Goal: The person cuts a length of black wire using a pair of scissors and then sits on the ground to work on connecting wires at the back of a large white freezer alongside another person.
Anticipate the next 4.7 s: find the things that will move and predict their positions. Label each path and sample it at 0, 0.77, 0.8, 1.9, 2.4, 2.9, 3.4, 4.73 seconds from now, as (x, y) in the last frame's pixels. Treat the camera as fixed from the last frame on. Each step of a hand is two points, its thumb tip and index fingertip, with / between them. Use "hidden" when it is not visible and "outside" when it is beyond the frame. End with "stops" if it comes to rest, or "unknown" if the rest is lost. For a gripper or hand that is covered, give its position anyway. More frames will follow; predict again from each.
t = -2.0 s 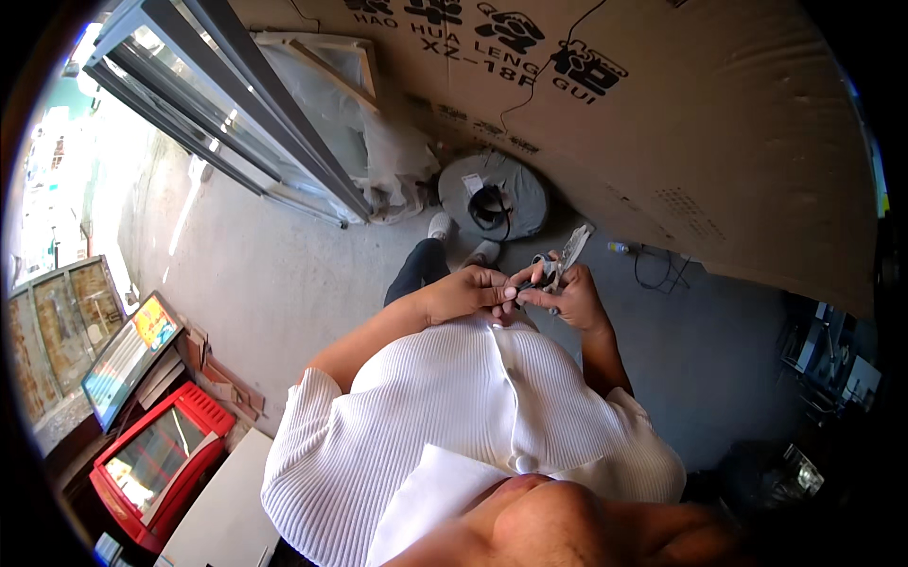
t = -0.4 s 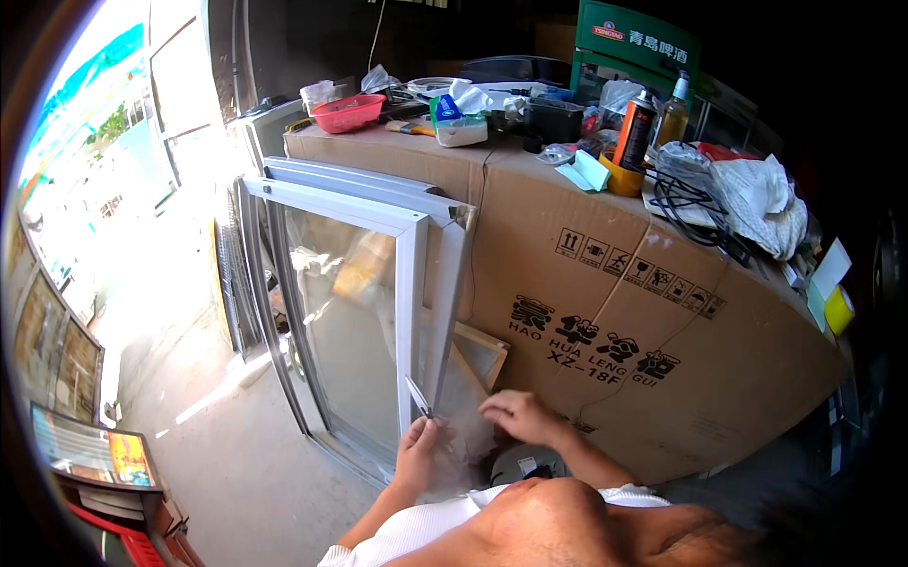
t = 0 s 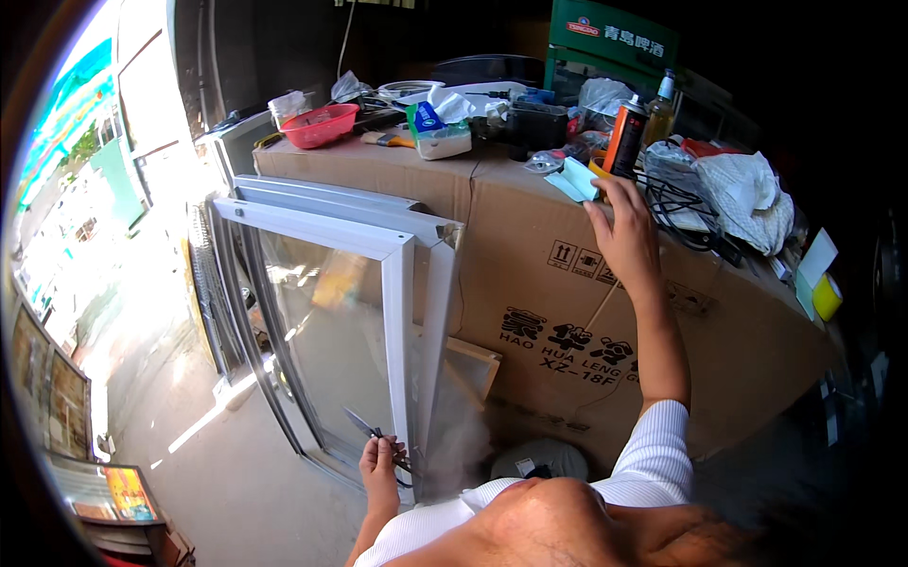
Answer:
metal scissors with dark handles: (375, 434) (367, 402) (367, 402) (371, 399) (364, 397) (363, 395) (358, 401) (344, 413)
green and blue tissue pack: (438, 132) (438, 132) (438, 132) (438, 132) (438, 132) (438, 132) (438, 132) (439, 94)
small clear plastic bag: (546, 162) (558, 153) (563, 149) (580, 174) stops
left hand: (384, 438)/(395, 439) (367, 400)/(378, 405) (367, 399)/(378, 405) (369, 398)/(378, 403) (364, 397)/(374, 402) (364, 396)/(374, 401) (356, 400)/(365, 405) (343, 411)/(354, 415)
right hand: (593, 206)/(601, 188) (577, 142)/(574, 138) (582, 137)/(579, 134) (587, 153)/(581, 152) (581, 155)/(571, 148) (568, 161)/(562, 153) (563, 117)/(563, 114) (447, 102)/(465, 87)

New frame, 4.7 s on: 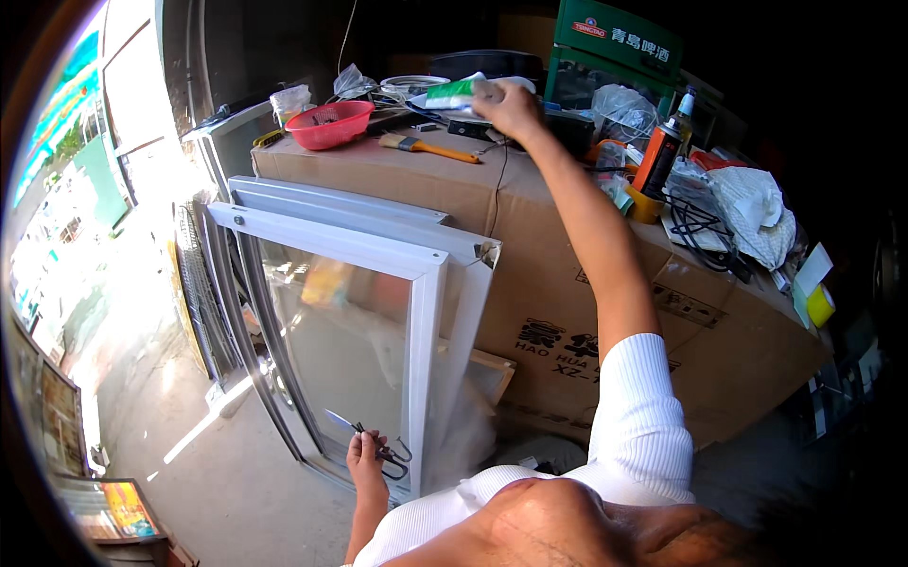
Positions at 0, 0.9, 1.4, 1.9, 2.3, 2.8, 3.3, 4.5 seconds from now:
metal scissors with dark handles: (365, 434) (388, 424) (502, 457) (593, 538) (557, 517) (498, 497) (484, 482) (558, 535)
length of black wire sleeving: hidden hidden hidden (496, 489) (496, 489) (496, 489) (498, 495) (475, 560)
short thin black wire piece: hidden (376, 428) (479, 435) (525, 514) (520, 556) outside outside (469, 550)
green and blue tissue pack: (461, 95) (454, 126) (454, 126) hidden hidden hidden hidden hidden
left hand: (364, 433)/(374, 435) (382, 433)/(394, 439) (478, 438)/(487, 444) (523, 521)/(528, 524) (524, 555)/(527, 566) outside outside (480, 546)/(478, 550)
right hand: (472, 105)/(488, 90) (422, 439)/(412, 435) (498, 491)/(495, 480) (586, 524)/(585, 537) (565, 530)/(571, 520) (514, 491)/(513, 488) (498, 477)/(498, 474) (559, 533)/(553, 543)

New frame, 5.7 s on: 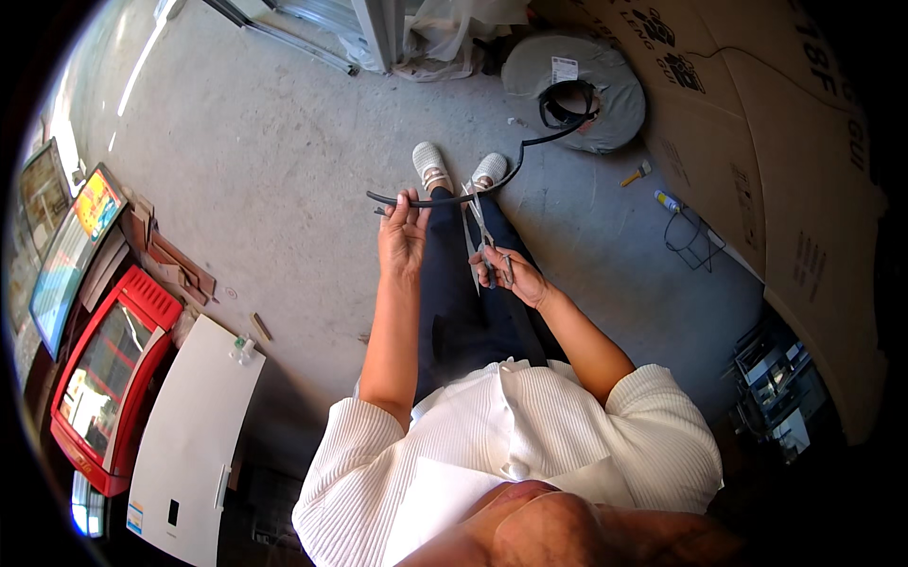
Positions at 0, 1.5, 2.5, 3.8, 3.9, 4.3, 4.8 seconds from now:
metal scissors with dark handles: (482, 230) (482, 218) (494, 187) hidden (87, 61) hidden hidden
length of black wire sleeving: (417, 203) (418, 195) (370, 151) (36, 192) (46, 192) hidden hidden
short thin black wire piece: (382, 213) (382, 210) (307, 165) hidden hidden hidden hidden
left hand: (401, 199)/(394, 204) (409, 193)/(395, 206) (330, 150)/(329, 151) unknown
right hand: (489, 247)/(474, 264) (488, 226)/(472, 249) (484, 182)/(477, 201) (102, 39)/(109, 35) unknown

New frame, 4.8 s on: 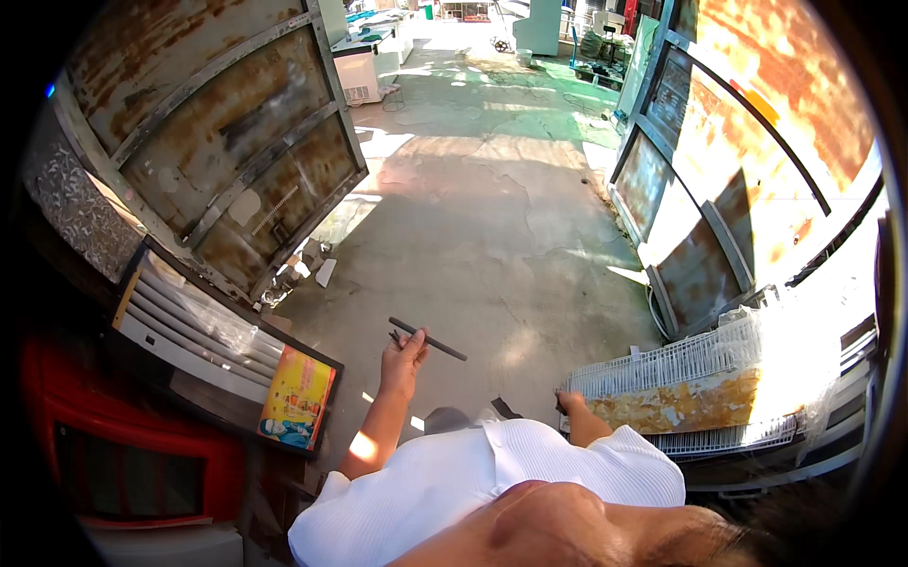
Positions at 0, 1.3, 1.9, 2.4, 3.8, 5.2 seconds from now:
metal scissors with dark handles: (559, 400) (547, 149) (601, 187) (617, 134) (701, 157) (734, 177)
length of black wire sleeving: (427, 340) (493, 88) (554, 68) (587, 57) (692, 77) (728, 102)
short thin black wire piece: (396, 337) (478, 84) (543, 62) (580, 51) (689, 71) hidden
left hand: (434, 330)/(421, 339) (486, 83)/(486, 84) (548, 62)/(550, 63) (584, 53)/(585, 53) (690, 73)/(692, 74) (727, 99)/(728, 100)
right hand: (571, 398)/(580, 400) (548, 154)/(553, 161) (596, 186)/(594, 190) (614, 134)/(616, 140) (698, 155)/(693, 154) (730, 174)/(727, 174)

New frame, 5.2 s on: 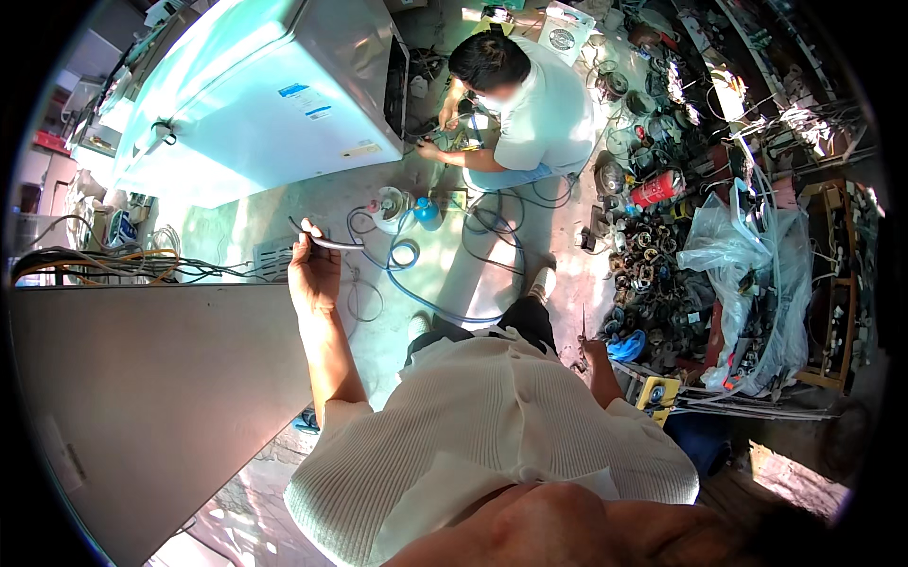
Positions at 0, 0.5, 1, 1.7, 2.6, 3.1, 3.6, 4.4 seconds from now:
metal scissors with dark handles: (583, 335) (601, 275) (509, 315) (518, 351) (500, 348) (505, 333) (481, 280) (501, 282)
length of black wire sleeving: (326, 242) (484, 215) (470, 244) (462, 231) (473, 232) (455, 217) (440, 220) (399, 246)
short thin black wire piece: hidden hidden hidden (452, 233) (461, 232) (445, 220) (428, 223) hidden
small slatted stool: (507, 350) (507, 350) (507, 350) (510, 368) (507, 349) (500, 340) (496, 322) (496, 322)
left hand: (303, 234)/(303, 224) (463, 207)/(463, 200) (460, 239)/(458, 240) (461, 230)/(458, 233) (470, 228)/(467, 232) (454, 218)/(452, 220) (435, 217)/(434, 221) (383, 246)/(385, 242)
right hand: (569, 334)/(569, 349) (596, 288)/(611, 288) (506, 320)/(514, 329) (523, 361)/(530, 354) (510, 358)/(513, 352) (512, 341)/(515, 340) (482, 289)/(494, 293) (504, 293)/(511, 285)

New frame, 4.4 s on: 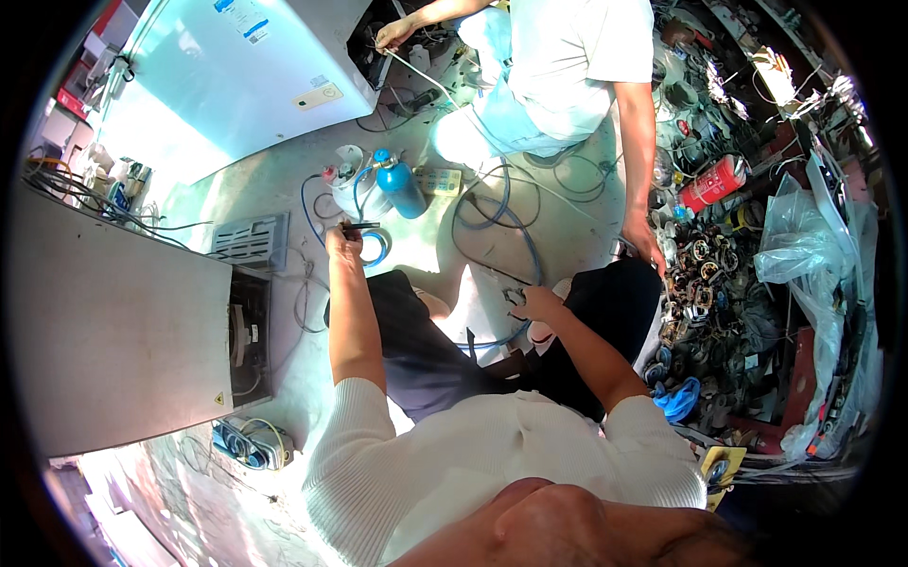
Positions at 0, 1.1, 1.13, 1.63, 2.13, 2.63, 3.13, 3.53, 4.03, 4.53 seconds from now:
metal scissors with dark handles: (511, 295) (479, 302) (477, 305) (483, 314) (533, 288) (495, 324) (467, 304) (452, 285) (491, 321) (486, 307)
length of black wire sleeving: (360, 227) (312, 246) (308, 250) (326, 245) (339, 235) (348, 229) (324, 242) (331, 240) (388, 206) (393, 196)
left hand: (337, 224)/(339, 218) (296, 248)/(295, 242) (296, 248)/(295, 243) (308, 239)/(310, 232) (321, 232)/(325, 226) (327, 223)/(333, 217) (308, 236)/(313, 228) (314, 230)/(320, 223) (374, 184)/(380, 179) (376, 175)/(372, 176)
right hand: (513, 312)/(527, 302) (497, 323)/(496, 316) (497, 324)/(496, 318) (507, 331)/(506, 325) (520, 302)/(525, 305) (498, 333)/(506, 331) (467, 326)/(475, 322) (448, 313)/(458, 313) (491, 329)/(501, 326) (495, 320)/(498, 313)

